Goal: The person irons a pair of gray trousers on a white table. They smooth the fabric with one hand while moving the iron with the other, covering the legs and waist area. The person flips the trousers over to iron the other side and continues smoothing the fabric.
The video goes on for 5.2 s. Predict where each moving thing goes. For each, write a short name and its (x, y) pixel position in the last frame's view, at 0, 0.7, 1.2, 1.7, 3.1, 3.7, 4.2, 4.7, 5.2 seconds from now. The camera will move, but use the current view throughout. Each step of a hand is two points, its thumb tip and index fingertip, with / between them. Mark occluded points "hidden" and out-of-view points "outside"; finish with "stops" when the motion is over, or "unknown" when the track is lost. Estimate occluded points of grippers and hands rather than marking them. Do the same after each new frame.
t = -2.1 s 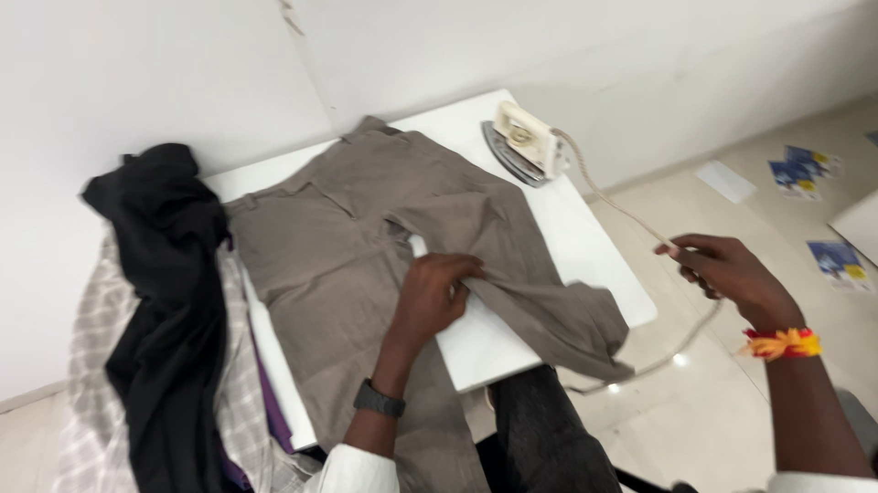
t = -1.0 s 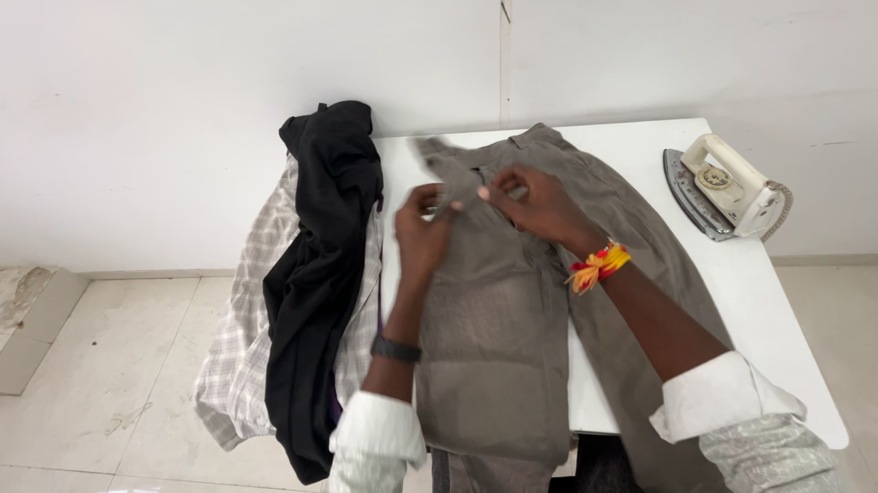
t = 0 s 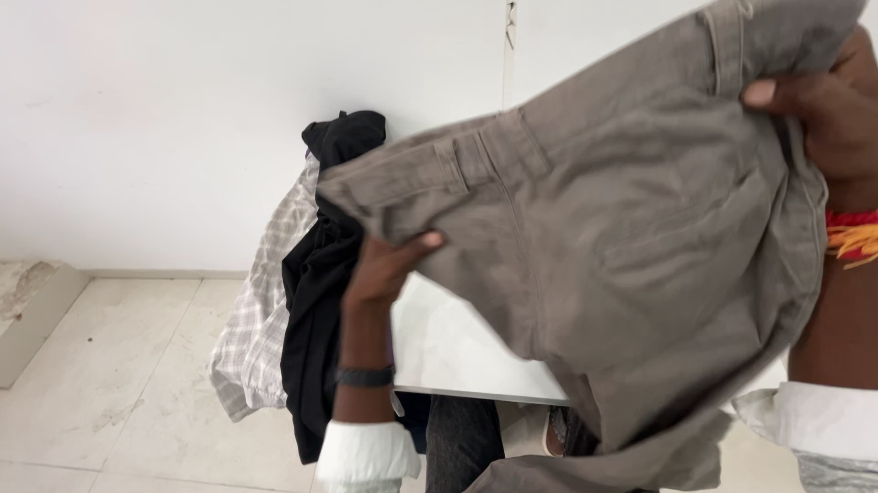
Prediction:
gray trousers: (617, 274) (548, 258) (540, 256) (548, 279) (554, 243) (567, 254) (579, 261) (565, 250) (543, 245)
left hand: (433, 243)/(405, 189) (453, 163)/(440, 164) (436, 188)/(438, 203) (495, 249)/(479, 243) (478, 284)/(438, 244) (493, 354)/(485, 323) (449, 291)/(442, 272) (445, 388)/(435, 380) (496, 239)/(483, 205)
right hand: (751, 93)/(734, 54) (608, 130)/(613, 128) (570, 185)/(579, 167) (506, 212)/(503, 183) (527, 196)/(526, 177) (602, 364)/(601, 360) (751, 349)/(736, 341) (710, 379)/(688, 369) (588, 241)/(590, 204)

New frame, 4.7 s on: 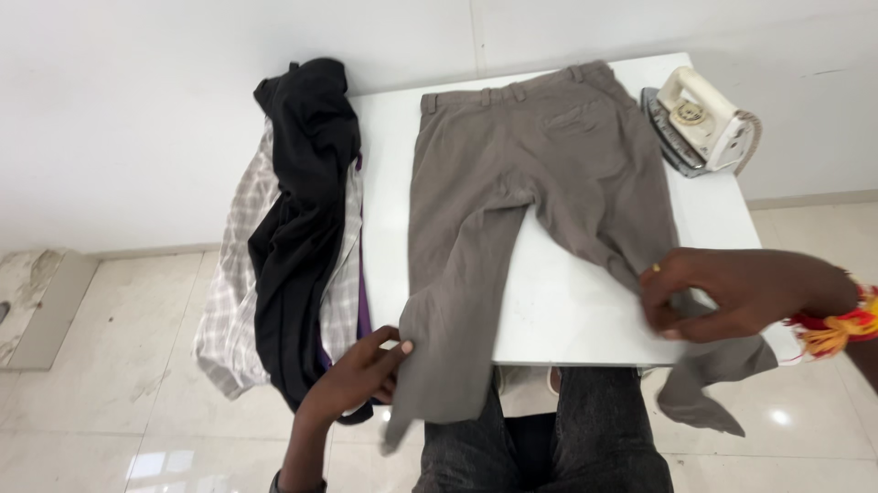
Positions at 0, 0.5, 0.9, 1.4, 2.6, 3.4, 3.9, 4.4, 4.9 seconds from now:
gray trousers: (528, 199) (516, 196) (515, 189) (504, 186) (514, 221) (516, 216) (502, 204) (499, 190) (504, 205)
left hand: (408, 347)/(403, 339) (465, 192)/(450, 157) (471, 182)/(455, 143) (482, 186)/(466, 149) (483, 187)/(466, 149) (484, 188)/(469, 150) (487, 201)/(475, 167) (488, 218)/(488, 207) (452, 116)/(453, 99)
right hand: (677, 323)/(657, 314) (562, 188)/(565, 148) (556, 174)/(562, 135) (592, 332)/(630, 297) (613, 402)/(622, 390) (706, 456)/(719, 457) (570, 195)/(583, 179) (479, 123)/(472, 100) (482, 115)/(480, 89)

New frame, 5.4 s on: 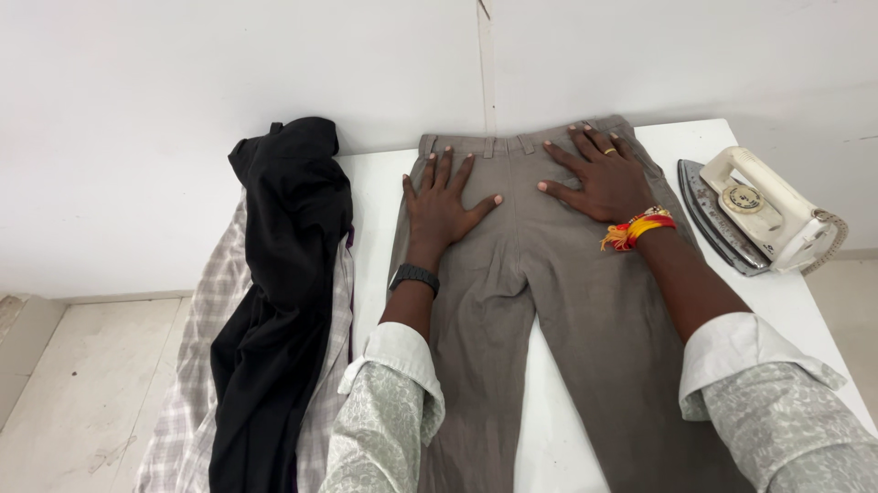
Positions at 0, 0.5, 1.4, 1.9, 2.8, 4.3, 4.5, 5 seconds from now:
cream corded clothes iron: (752, 212) (752, 212) (750, 212) (588, 228) (562, 193) (581, 227) (575, 208) (555, 209)
left hand: (500, 202)/(468, 156) (513, 248)/(477, 189) (550, 304)/(514, 224) (526, 305)/(524, 284) (526, 290)/(522, 281) (522, 285)/(503, 225) (520, 284)/(500, 224) (521, 280)/(497, 221)
right hand: (543, 191)/(547, 144) (573, 173)/(581, 130) (745, 196)/(763, 196) (580, 194)/(573, 199) (532, 160)/(556, 151) (555, 192)/(578, 205) (543, 174)/(569, 182) (523, 179)/(547, 179)

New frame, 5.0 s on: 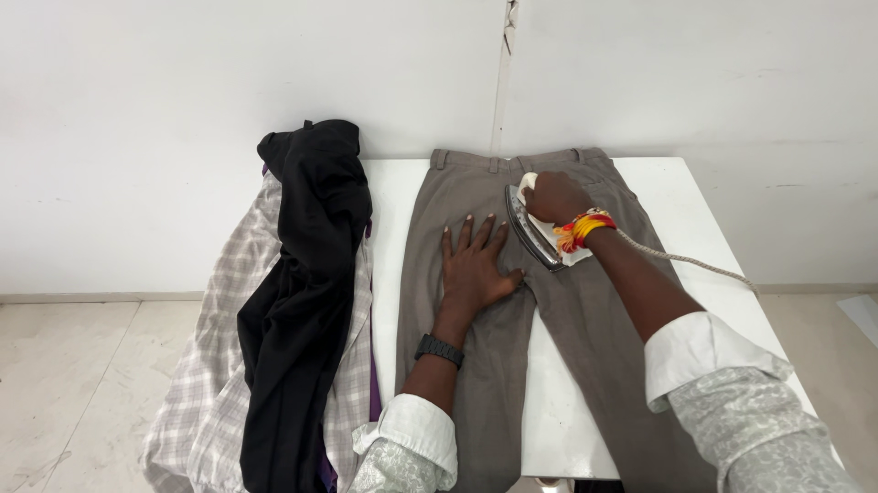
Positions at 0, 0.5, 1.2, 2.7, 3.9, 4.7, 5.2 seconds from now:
cream corded clothes iron: (547, 222) (577, 269) (569, 150) (584, 162) (637, 175) (646, 173) (682, 183)
left hand: (522, 276)/(503, 225) (519, 301)/(498, 242) (543, 245)/(506, 192) (542, 243)/(507, 190) (542, 244)/(515, 191) (538, 242)/(515, 193) (578, 247)/(579, 209)
right hand: (524, 193)/(542, 196) (547, 241)/(560, 244) (532, 172)/(553, 162) (541, 150)/(569, 150) (606, 164)/(639, 169) (615, 163)/(645, 168) (639, 167)/(661, 153)

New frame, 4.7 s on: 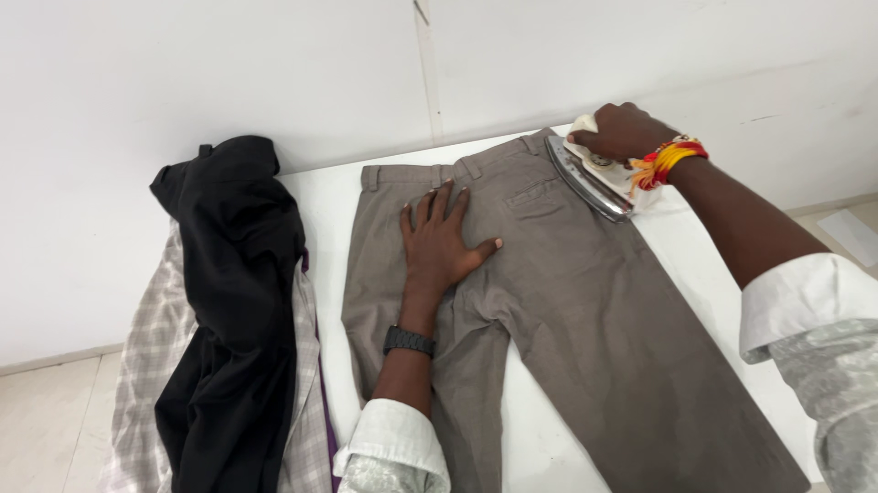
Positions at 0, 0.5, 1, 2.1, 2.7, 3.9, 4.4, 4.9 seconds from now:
cream corded clothes iron: (601, 170) (646, 179) (646, 179) (646, 179) (646, 179) (646, 179) (638, 182) (553, 178)
left hand: (497, 247)/(463, 194) (541, 249)/(536, 204) (531, 235)/(533, 213) (526, 230)/(531, 215) (527, 234)/(532, 217) (528, 238)/(533, 219) (528, 237)/(540, 214) (529, 240)/(531, 231)
right hand: (569, 140)/(605, 138) (597, 140)/(619, 119) (552, 160)/(553, 160) (554, 134)/(553, 132) (545, 151)/(542, 147) (563, 140)/(550, 121) (627, 154)/(649, 168) (548, 142)/(573, 143)

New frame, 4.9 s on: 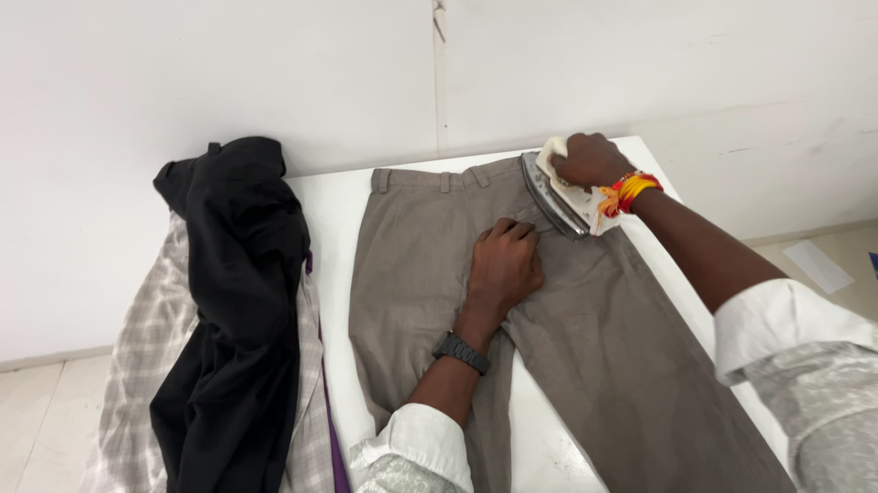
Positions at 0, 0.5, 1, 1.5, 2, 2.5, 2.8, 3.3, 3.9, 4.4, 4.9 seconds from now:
cream corded clothes iron: (568, 189) (586, 186) (596, 199) (617, 235) (538, 256) (554, 326) (543, 293) (555, 301) (581, 332) (603, 339) (625, 344)
left hand: (531, 250)/(533, 241) (533, 252)/(540, 240) (578, 298)/(562, 254) (470, 233)/(480, 209) (457, 239)/(472, 207) (464, 224)/(472, 207) (460, 225)/(473, 207) (471, 224)/(472, 207) stops
right hand: (549, 157)/(573, 159) (569, 153)/(593, 163) (582, 165)/(605, 173) (584, 193)/(603, 202) (501, 208)/(521, 225) (509, 259)/(522, 266) (502, 225)/(522, 240) (513, 230)/(531, 247) (538, 255)/(556, 264) (559, 261)/(579, 271) (583, 264)/(603, 277)

